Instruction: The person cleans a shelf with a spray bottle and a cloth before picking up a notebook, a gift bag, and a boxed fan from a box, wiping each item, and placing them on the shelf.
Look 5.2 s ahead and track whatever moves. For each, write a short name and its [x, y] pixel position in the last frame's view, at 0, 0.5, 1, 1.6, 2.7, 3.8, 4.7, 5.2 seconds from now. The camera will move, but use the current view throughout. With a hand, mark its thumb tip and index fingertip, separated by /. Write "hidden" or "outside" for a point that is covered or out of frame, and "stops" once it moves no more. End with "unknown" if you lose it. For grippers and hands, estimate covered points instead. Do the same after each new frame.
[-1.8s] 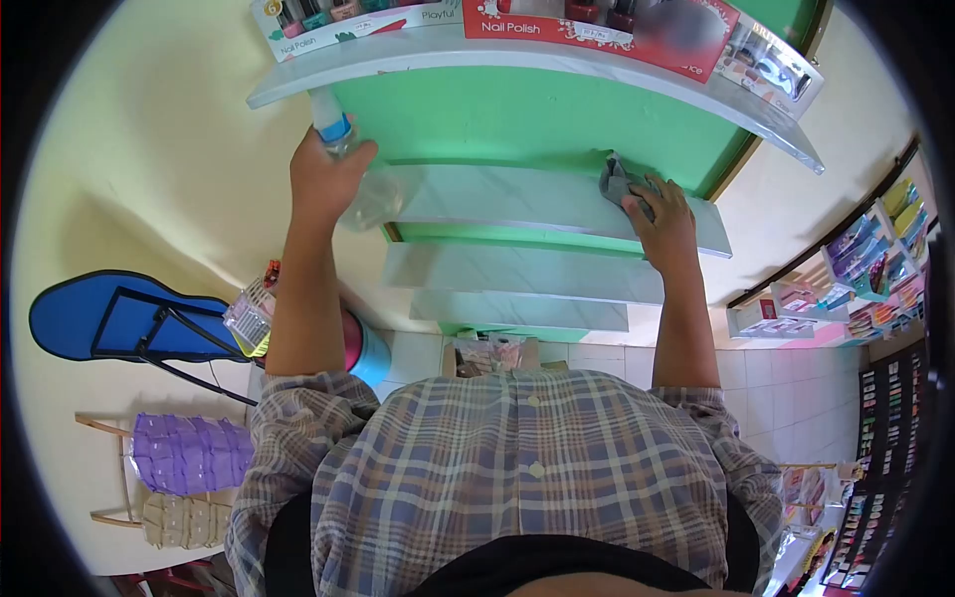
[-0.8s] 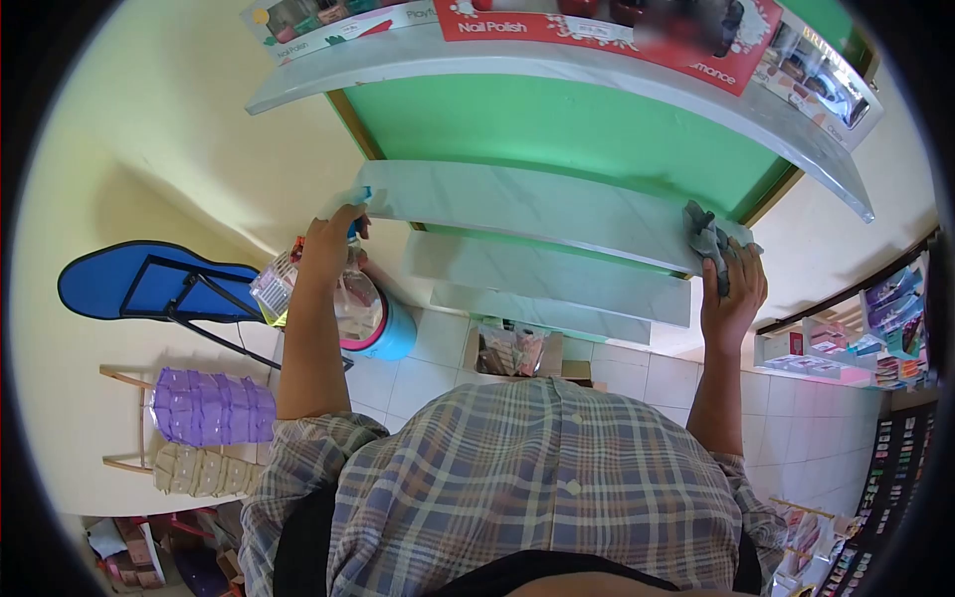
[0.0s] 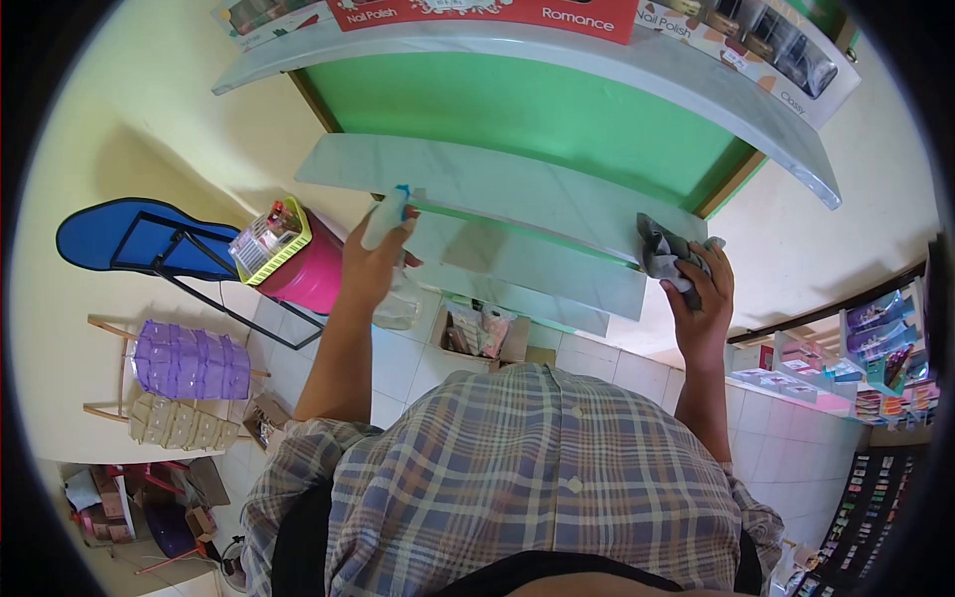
clear spray bottle with white and blue trigger: [392, 254] [458, 258] [526, 282] [620, 317] [383, 311] [405, 330] stops
gray cleaning cloth: [667, 255] [668, 261] [737, 300] [738, 317] [536, 212] [671, 236] [598, 226] [538, 202]
left hand: [406, 221]/[410, 209] [477, 254]/[479, 235] [548, 282]/[546, 265] [639, 334]/[633, 302] [400, 324]/[409, 299] [425, 348]/[431, 323] [427, 363]/[432, 333] [428, 355]/[439, 325]
right hand: [667, 284]/[681, 265] [667, 284]/[680, 264] [732, 319]/[743, 303] [741, 335]/[737, 322] [504, 237]/[517, 203] [676, 259]/[686, 233] [589, 256]/[598, 230] [533, 237]/[525, 213]

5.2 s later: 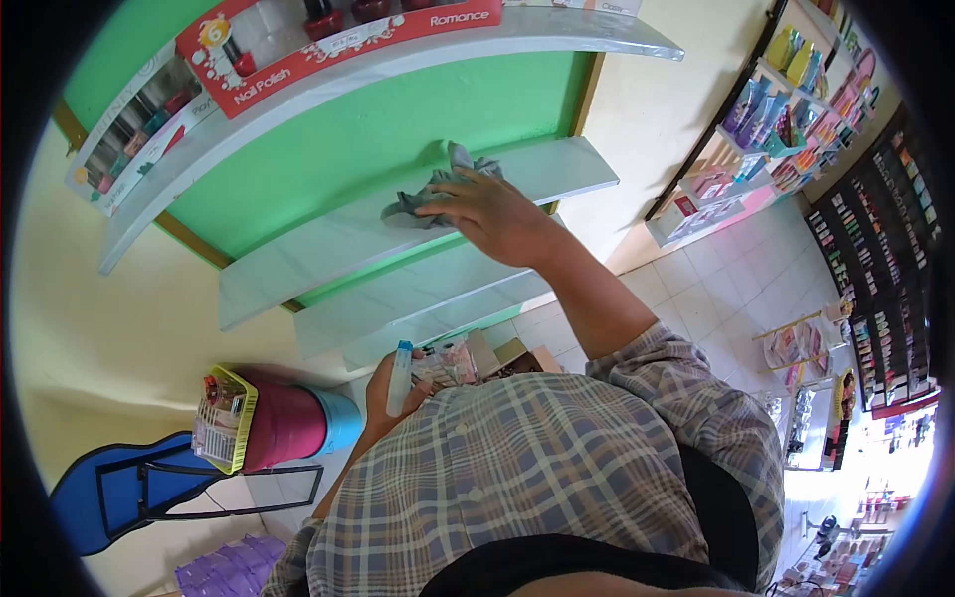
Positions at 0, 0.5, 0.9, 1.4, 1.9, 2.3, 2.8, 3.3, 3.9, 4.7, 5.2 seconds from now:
clear spray bottle with white and blue trigger: [400, 381] [422, 355] [494, 268] [504, 286] [491, 288] [493, 278] [507, 276] [515, 268] [521, 269] [545, 259] [566, 253]
gray cleaning cloth: [434, 193] [485, 176] [404, 213] [434, 219] [437, 210] [403, 227] [389, 227] [364, 227] [378, 257] [321, 276] [215, 309]
left hand: [430, 383]/[417, 354] [433, 357]/[438, 314] [509, 291]/[499, 220] [463, 242]/[465, 207] [459, 224]/[462, 192] [417, 245]/[412, 208] [413, 245]/[405, 211] [376, 245]/[376, 213] [406, 279]/[404, 242] [296, 296]/[297, 272] [196, 332]/[189, 313]
right hand: [449, 222]/[430, 208] [488, 202]/[476, 175] [472, 335]/[463, 287] [492, 322]/[483, 269] [483, 321]/[478, 291] [488, 317]/[483, 277] [495, 312]/[489, 273] [503, 305]/[498, 271] [509, 301]/[507, 273] [525, 284]/[545, 216] [546, 274]/[573, 207]

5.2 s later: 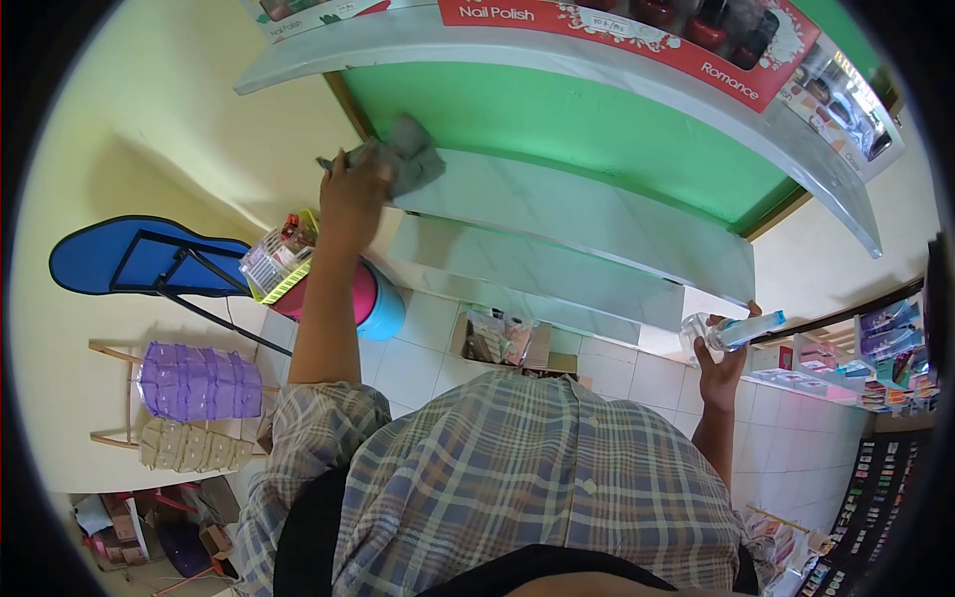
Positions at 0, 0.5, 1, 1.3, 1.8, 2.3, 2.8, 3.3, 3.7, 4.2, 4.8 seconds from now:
clear spray bottle with white and blue trigger: [724, 334] [729, 334] [737, 333] [731, 332] [716, 332] [699, 322] [701, 327] [703, 330] [702, 330] [708, 328] [711, 329]
gray cleaning cloth: [395, 160] [428, 175] [516, 182] [399, 175] [560, 223] [527, 219] [452, 213] [530, 232] [545, 234] [431, 206] [544, 225]
left hand: [366, 165]/[367, 145] [415, 189]/[429, 162] [505, 201]/[518, 172] [395, 193]/[398, 166] [539, 248]/[570, 224] [510, 237]/[531, 223] [437, 236]/[457, 219] [505, 245]/[530, 232] [525, 251]/[550, 237] [408, 232]/[421, 209] [524, 239]/[534, 223]
right hand: [699, 340]/[750, 303] [707, 344]/[755, 303] [716, 342]/[762, 307] [714, 345]/[757, 306] [695, 343]/[706, 327] [676, 340]/[687, 319] [678, 348]/[706, 292] [682, 350]/[706, 298] [680, 347]/[701, 301] [687, 347]/[709, 309] [691, 347]/[707, 308]

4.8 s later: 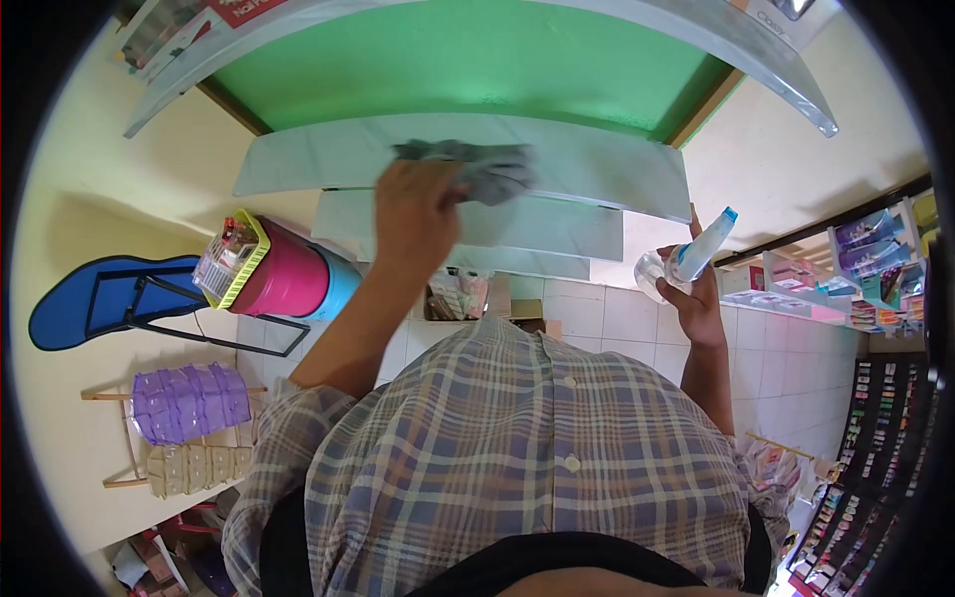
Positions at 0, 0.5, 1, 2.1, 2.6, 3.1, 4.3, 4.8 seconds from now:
clear spray bottle with white and blue trigger: [682, 260] [674, 264] [670, 264] [682, 271] [669, 269] [674, 268] [713, 279] [721, 260]
gray cleaning cloth: [475, 169] [555, 181] [454, 167] [557, 155] [383, 132] [454, 133] [371, 119] [553, 136]
left hand: [455, 188]/[462, 169] [534, 198]/[546, 186] [437, 191]/[449, 174] [562, 179]/[556, 175] [395, 138]/[389, 136] [465, 152]/[461, 140] [403, 129]/[391, 107] [558, 140]/[529, 97]
right hand: [662, 282]/[675, 238] [651, 287]/[683, 221] [647, 288]/[678, 222] [651, 289]/[689, 229] [640, 293]/[674, 224] [642, 289]/[675, 228] [679, 275]/[741, 248] [692, 258]/[753, 234]

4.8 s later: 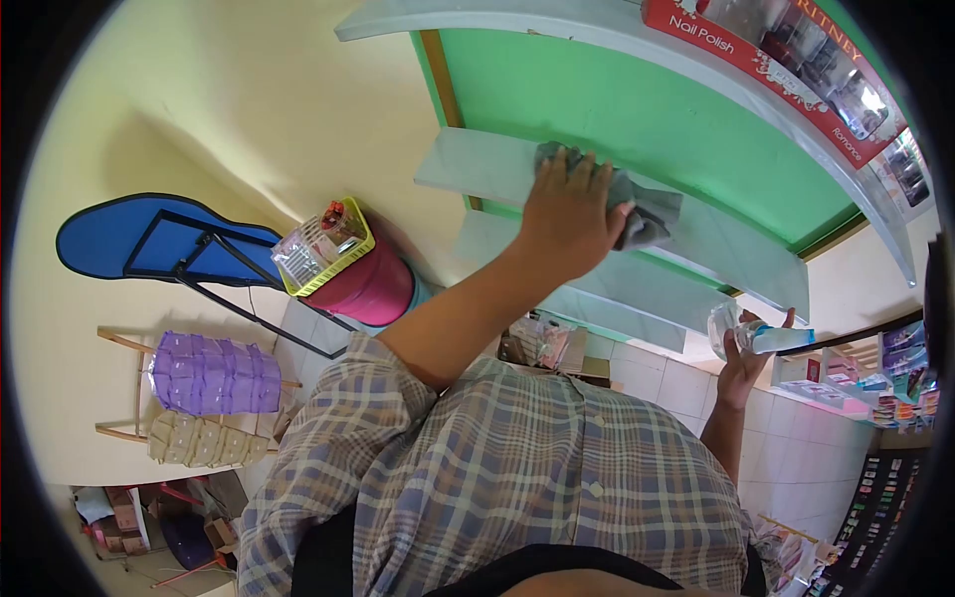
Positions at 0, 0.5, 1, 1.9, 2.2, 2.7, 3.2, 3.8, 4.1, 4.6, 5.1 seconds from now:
clear spray bottle with white and blue trigger: [755, 336] [750, 340] [734, 338] [724, 338] [717, 337] [718, 340] [715, 338] [713, 332] [726, 334] [727, 334] [708, 331]
gray cleaning cloth: [619, 201] [482, 165] [633, 241] [502, 207] [455, 194] [428, 191] [496, 207] [565, 227] [435, 194] [430, 188] [594, 214]
left hand: [623, 205]/[603, 164] [484, 167]/[463, 142] [623, 245]/[621, 201] [490, 178]/[483, 158] [443, 167]/[435, 150] [403, 160]/[408, 147] [488, 167]/[490, 157] [566, 188]/[579, 178] [421, 161]/[432, 146] [443, 179]/[403, 154] [604, 223]/[578, 178]
right hand: [729, 331]/[788, 312] [725, 343]/[783, 310] [708, 350]/[760, 300] [693, 345]/[747, 295] [686, 349]/[741, 297] [687, 346]/[743, 301] [686, 350]/[739, 298] [684, 339]/[741, 294] [700, 336]/[750, 301] [698, 344]/[751, 299] [677, 344]/[710, 294]

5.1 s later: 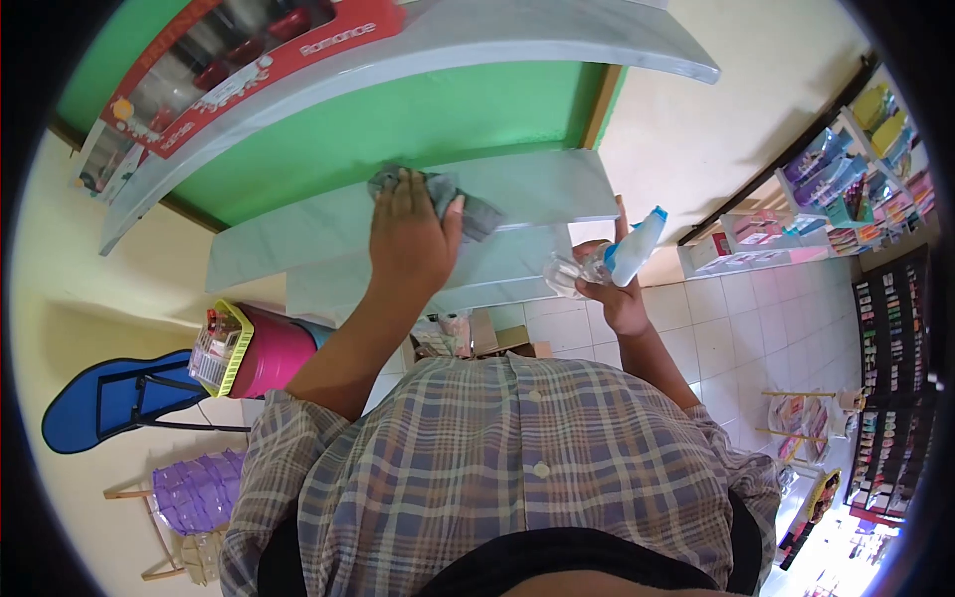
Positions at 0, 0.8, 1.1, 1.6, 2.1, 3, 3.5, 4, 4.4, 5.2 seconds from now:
gray cleaning cloth: [443, 200] [556, 183] [400, 216] [311, 241] [326, 240] [343, 235] [317, 215] [459, 213] [396, 194] [441, 186]
left hand: [456, 204]/[414, 172] [564, 204]/[554, 163] [411, 212]/[391, 186] [318, 239]/[297, 244] [333, 240]/[314, 240] [364, 237]/[334, 230] [306, 206]/[299, 199] [462, 222]/[435, 199] [407, 214]/[390, 178] [453, 216]/[426, 181]
right hand: [580, 286]/[596, 223] [565, 288]/[593, 214] [575, 289]/[582, 231] [586, 289]/[617, 213] [580, 290]/[618, 211] [581, 288]/[619, 210] [592, 281]/[600, 221] [584, 282]/[602, 213] [593, 288]/[593, 223] [612, 291]/[600, 260]

